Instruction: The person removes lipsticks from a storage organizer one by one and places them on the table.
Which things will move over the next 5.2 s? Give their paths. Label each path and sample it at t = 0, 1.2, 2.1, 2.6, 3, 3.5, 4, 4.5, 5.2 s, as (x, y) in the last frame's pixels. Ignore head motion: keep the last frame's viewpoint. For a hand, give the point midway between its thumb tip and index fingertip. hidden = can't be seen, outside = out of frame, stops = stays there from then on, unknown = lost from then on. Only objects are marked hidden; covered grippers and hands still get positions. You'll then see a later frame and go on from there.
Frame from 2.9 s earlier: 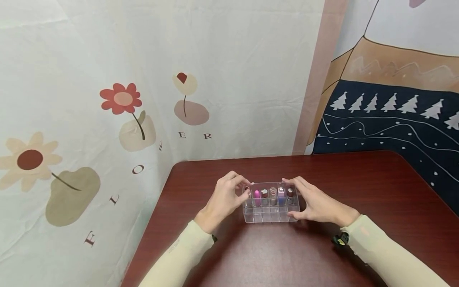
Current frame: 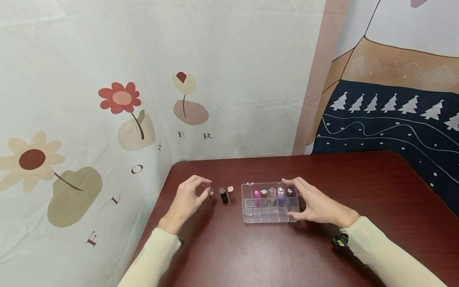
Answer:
left hand: (203, 187) (208, 189) (209, 188) (216, 188) (229, 190) (245, 193) (251, 195) stops

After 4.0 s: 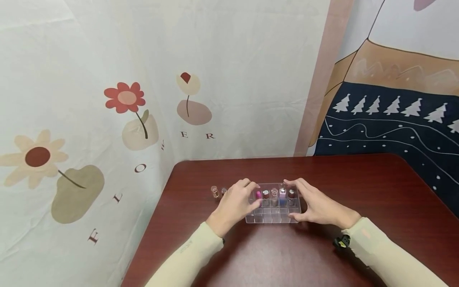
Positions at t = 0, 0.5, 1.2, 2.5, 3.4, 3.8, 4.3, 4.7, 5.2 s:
bright pink lipstick: (259, 196) (259, 196) (259, 196) (257, 192) (251, 188) (244, 185) (232, 180) (223, 178) (211, 176)
left hand: (253, 195) (253, 197) (253, 196) (252, 191) (244, 186) (236, 183) (223, 179) (213, 175) (202, 174)

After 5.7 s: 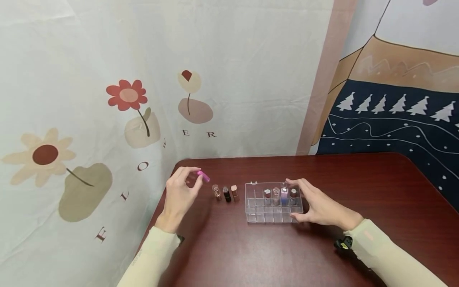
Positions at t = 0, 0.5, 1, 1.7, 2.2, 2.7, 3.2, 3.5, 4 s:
bright pink lipstick: (204, 176) (202, 182) (205, 185) (208, 189) stops
left hand: (194, 174) (193, 178) (196, 182) (200, 185) stops

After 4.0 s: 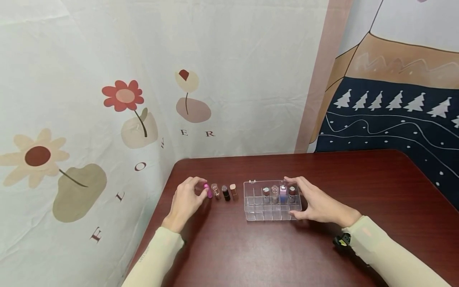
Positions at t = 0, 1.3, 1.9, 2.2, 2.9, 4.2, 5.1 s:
left hand: (200, 187) (225, 186) (247, 191) (256, 192) (260, 193) (261, 190) (259, 186)

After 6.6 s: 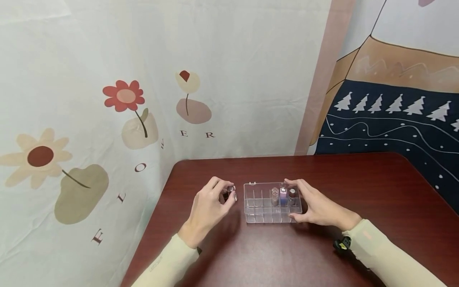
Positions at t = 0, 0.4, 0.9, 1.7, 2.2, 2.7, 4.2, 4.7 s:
dark lipstick with silver top: (232, 190) (231, 195) (232, 200) (233, 203) stops
left hand: (226, 191) (227, 195) (226, 201) (227, 204) (228, 205) (232, 199) (264, 193) (270, 192)

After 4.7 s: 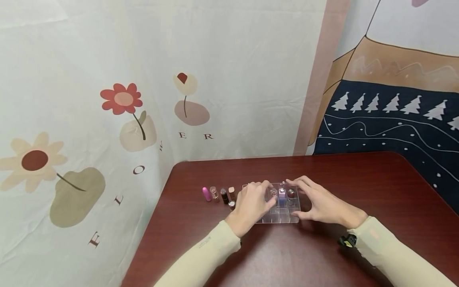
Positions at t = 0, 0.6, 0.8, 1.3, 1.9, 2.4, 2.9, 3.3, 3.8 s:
clear rose lipstick: (273, 194) (273, 194) (273, 194) (273, 191) (272, 189) (267, 189) (256, 190) (246, 193) (231, 196)
left hand: (268, 193) (268, 192) (268, 191) (269, 190) (267, 189) (260, 190) (249, 191) (239, 193) (224, 196)

